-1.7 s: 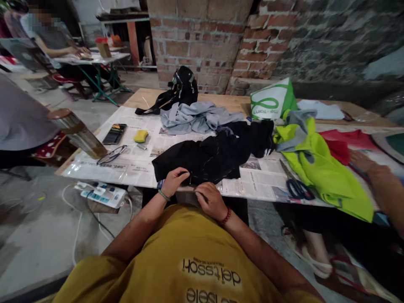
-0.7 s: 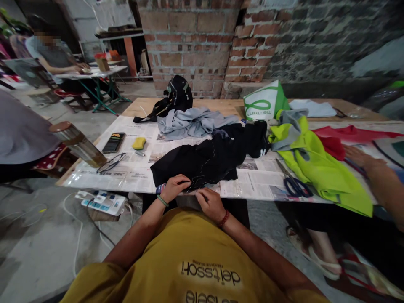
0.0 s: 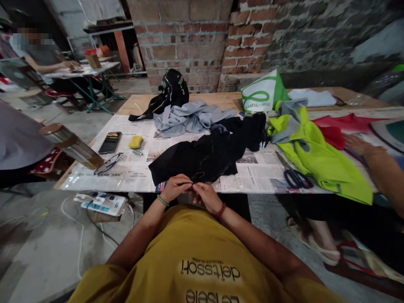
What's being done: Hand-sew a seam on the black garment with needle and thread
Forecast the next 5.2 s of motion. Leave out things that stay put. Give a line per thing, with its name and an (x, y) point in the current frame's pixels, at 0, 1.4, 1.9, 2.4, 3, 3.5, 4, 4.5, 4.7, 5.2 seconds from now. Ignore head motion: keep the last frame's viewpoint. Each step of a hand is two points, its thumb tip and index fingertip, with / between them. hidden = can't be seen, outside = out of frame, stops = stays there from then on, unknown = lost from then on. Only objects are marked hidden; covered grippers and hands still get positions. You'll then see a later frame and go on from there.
sewing needle with thread: (193, 183) (193, 184) (207, 181) (216, 164) (209, 152) (214, 147) (224, 149) (241, 153) (245, 154) (234, 161)
left hand: (191, 185)/(193, 184) (188, 179)/(190, 178) (186, 177)/(187, 175) (186, 176)/(187, 175) (187, 177)/(188, 176) (186, 177)/(188, 176) (185, 176)/(187, 175) (193, 174)/(194, 173) (192, 173)/(193, 173) (185, 173)/(186, 172)
right hand: (192, 184)/(191, 191) (195, 188)/(194, 192) (208, 181)/(207, 183) (216, 161)/(217, 162) (213, 150)/(217, 153) (221, 143)/(225, 146) (228, 143)/(228, 144) (245, 148)/(244, 149) (248, 152)/(247, 152) (234, 161)/(233, 161)

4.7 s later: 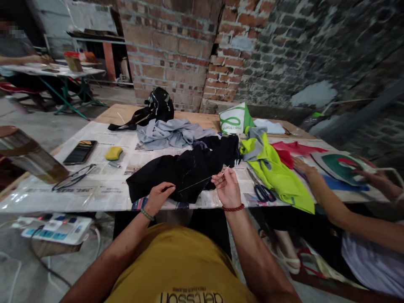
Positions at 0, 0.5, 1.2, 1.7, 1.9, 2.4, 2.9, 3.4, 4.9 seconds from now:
sewing needle with thread: (223, 171) (214, 177) (168, 197) (168, 196) (171, 196) (175, 199) (175, 199) (175, 190) (170, 191)
left hand: (174, 188)/(174, 187) (167, 188)/(168, 187) (163, 188)/(166, 187) (166, 190)/(169, 190) (169, 194)/(171, 192) (173, 199)/(177, 199) (171, 198)/(176, 198) (169, 196)/(173, 194) (168, 193)/(170, 192)
right hand: (225, 169)/(224, 169) (214, 177)/(212, 176) (168, 203)/(169, 205) (168, 201)/(169, 202) (170, 199)/(171, 203) (174, 199)/(176, 204) (176, 199)/(178, 199) (192, 190)/(190, 190) (171, 191)/(172, 191)

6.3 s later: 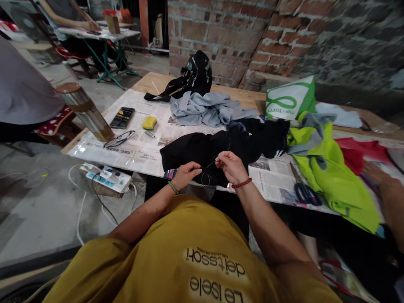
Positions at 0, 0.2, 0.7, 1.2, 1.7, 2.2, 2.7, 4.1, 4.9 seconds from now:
black garment: (204, 152) (204, 152) (204, 154) (207, 154) (214, 155) (213, 155) (209, 158) (210, 151) (212, 149)
sewing needle with thread: (217, 159) (215, 155) (234, 139) (238, 150) (229, 160) (249, 181) (249, 168) (245, 165) (248, 150)
left hand: (201, 171)/(200, 169) (201, 170)/(201, 169) (201, 170)/(200, 169) (211, 187)/(214, 186) (209, 184)/(215, 180) (190, 176)/(199, 172) (203, 196)/(207, 199) (178, 164)/(184, 168) (188, 141)/(191, 137)
right hand: (218, 154)/(220, 156) (217, 151)/(218, 154) (239, 133)/(237, 135) (244, 146)/(241, 149) (229, 163)/(228, 162) (250, 183)/(246, 182) (251, 169)/(247, 166) (244, 165)/(245, 163) (247, 150)/(247, 151)

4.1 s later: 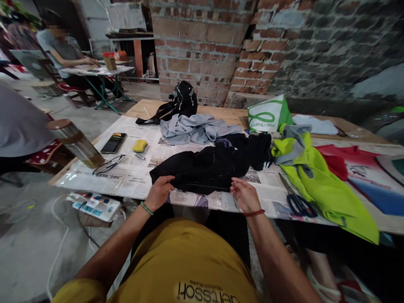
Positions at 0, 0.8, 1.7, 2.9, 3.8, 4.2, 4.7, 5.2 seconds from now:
sewing needle with thread: (232, 181) (233, 166) (211, 163) (240, 177) (244, 221) (271, 235) (307, 247) (297, 233)
left hand: (167, 185)/(173, 189) (176, 161)/(178, 157) (182, 176)/(184, 178) (192, 190)/(194, 183) (224, 209)/(226, 201) (224, 209)/(225, 201) (223, 209)/(223, 201) (203, 180)/(208, 178)
right hand: (231, 181)/(232, 179) (231, 166)/(232, 167) (208, 163)/(212, 164) (241, 177)/(240, 175) (246, 220)/(244, 226) (274, 237)/(274, 241) (312, 248)/(314, 252) (300, 235)/(300, 239)

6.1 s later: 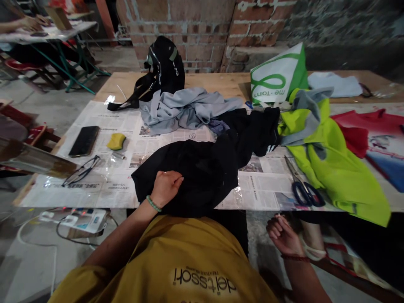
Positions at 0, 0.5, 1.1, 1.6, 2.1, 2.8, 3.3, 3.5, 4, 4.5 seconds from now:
black garment: (188, 174) (187, 174) (184, 169) (182, 168) (201, 167) (197, 168) (190, 165) (191, 165) (188, 164) (185, 165)
sewing needle with thread: (278, 215) (273, 205) (265, 186) (203, 163) (246, 158) (238, 157) (265, 158) (280, 158) (225, 184) (219, 178)
left hand: (183, 178)/(183, 181) (163, 171)/(165, 171) (208, 197)/(207, 186) (192, 191)/(194, 192) (178, 163)/(180, 164) (160, 169)/(169, 165) (226, 177)/(227, 176) (221, 176)/(223, 176) (217, 175)/(216, 175) (215, 175)/(216, 175)

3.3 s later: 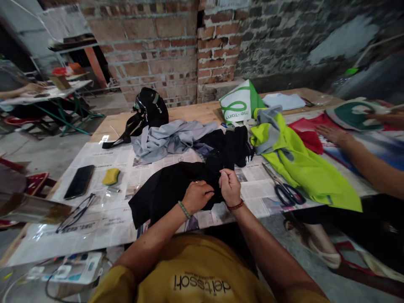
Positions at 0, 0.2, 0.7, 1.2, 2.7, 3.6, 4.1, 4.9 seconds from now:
sewing needle with thread: (237, 170) (246, 168) (212, 199) (207, 195) (207, 195) (205, 194) (206, 192) (207, 186)
left hand: (213, 193)/(214, 191) (209, 192)/(211, 192) (204, 192)/(204, 192) (203, 192)/(204, 192) stops

